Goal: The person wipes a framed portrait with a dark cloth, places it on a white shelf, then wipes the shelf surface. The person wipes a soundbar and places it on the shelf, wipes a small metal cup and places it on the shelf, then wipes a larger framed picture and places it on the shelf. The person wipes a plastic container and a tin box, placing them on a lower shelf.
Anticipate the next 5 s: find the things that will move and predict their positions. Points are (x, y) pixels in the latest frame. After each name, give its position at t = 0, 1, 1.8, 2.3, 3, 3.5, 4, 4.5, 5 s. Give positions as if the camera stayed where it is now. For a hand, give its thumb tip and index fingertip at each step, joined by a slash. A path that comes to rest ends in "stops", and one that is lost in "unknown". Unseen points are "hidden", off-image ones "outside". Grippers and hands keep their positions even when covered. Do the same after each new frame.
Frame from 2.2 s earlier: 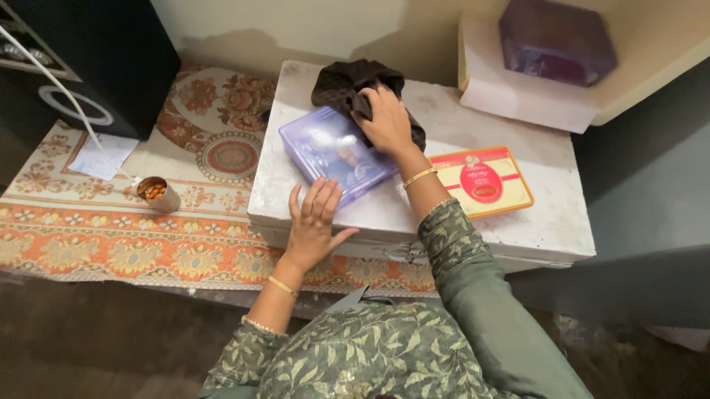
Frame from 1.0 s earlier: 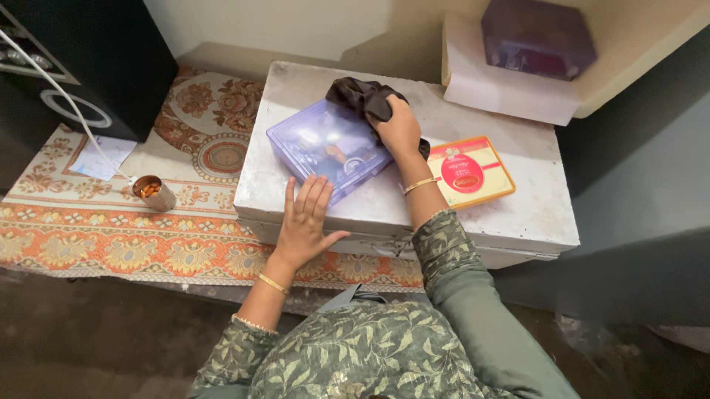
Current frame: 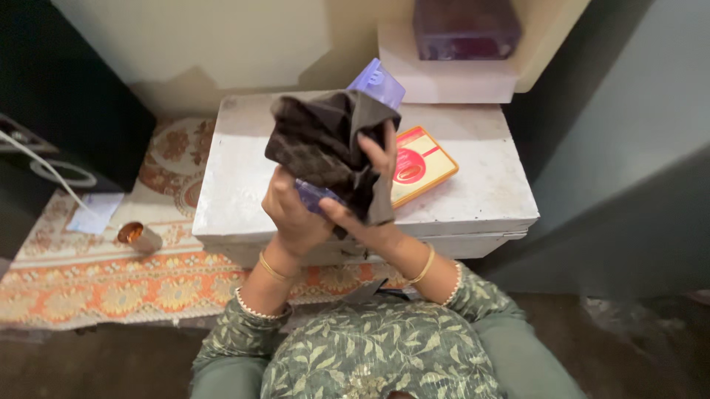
translucent lavender plastic container: (349, 133) (406, 121) (466, 144) (414, 127) (453, 89) outside outside outside (470, 22)
dark brown cloth: (333, 146) (454, 64) (349, 111) (460, 143) (429, 178) (512, 96) (462, 88) (452, 97) (469, 96)
left hand: (346, 185)/(296, 157) (385, 171)/(337, 144) (409, 220)/(399, 219) (397, 191)/(376, 175) (415, 150)/(414, 121) (430, 51)/(449, 32) (449, 38)/outside (443, 29)/outside (385, 163)/(390, 146)
right hand: (330, 191)/(368, 141) (425, 112)/(427, 93) (407, 140)/(383, 127) (466, 114)/(444, 107) (456, 122)/(433, 116) (501, 110)/(529, 97) (471, 116)/(483, 100) (466, 126)/(473, 105) (487, 117)/(505, 89)

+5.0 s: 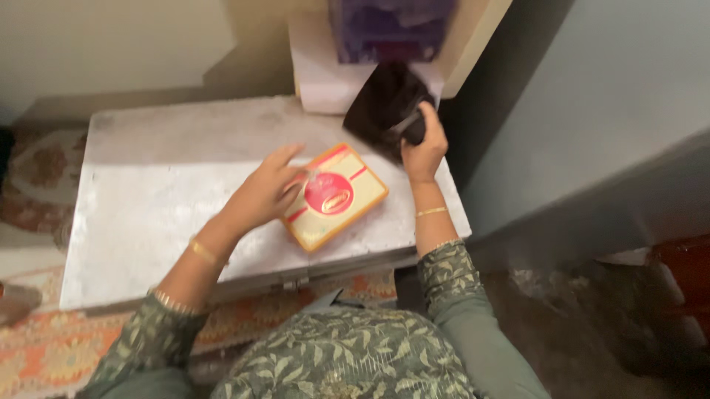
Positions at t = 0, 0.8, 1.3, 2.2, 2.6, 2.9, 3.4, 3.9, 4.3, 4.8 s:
dark brown cloth: (388, 109) (330, 164) (330, 155) (298, 182) (333, 155) (308, 189) (345, 186) (330, 191) (358, 129) (365, 130)
yellow and red tin box: (330, 195) (307, 210) (305, 210) (328, 201) (306, 209) (313, 201) (303, 209) (304, 205) (321, 225) (304, 212)
left hand: (302, 190)/(306, 171) (301, 256)/(289, 231) (300, 258)/(287, 235) (300, 259)/(288, 235) (299, 259)/(289, 238) (297, 261)/(287, 239) (313, 271)/(296, 241) (310, 246)/(296, 220) (325, 270)/(298, 246) (318, 257)/(300, 231)
right hand: (408, 130)/(424, 104) (315, 192)/(305, 169) (333, 171)/(327, 143) (285, 210)/(264, 184) (326, 167)/(325, 141) (321, 217)/(309, 194) (368, 188)/(369, 162) (349, 226)/(372, 198) (362, 165)/(373, 137) (359, 181)/(329, 163)

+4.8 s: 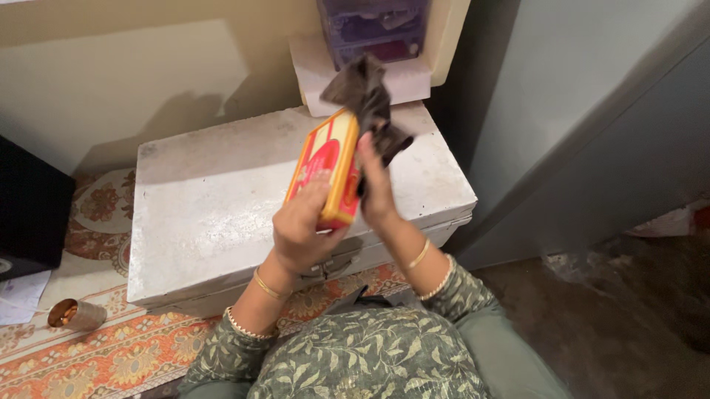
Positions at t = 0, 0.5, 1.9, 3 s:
dark brown cloth: (368, 102) (294, 151) (361, 125) (418, 47)
yellow and red tin box: (327, 170) (369, 169) outside outside
left hand: (346, 213)/(326, 183) (378, 220)/(354, 202) (349, 26)/outside (349, 35)/(331, 7)
right hand: (370, 144)/(344, 137) (355, 165)/(334, 160) (374, 133)/(376, 122) (382, 74)/(408, 49)

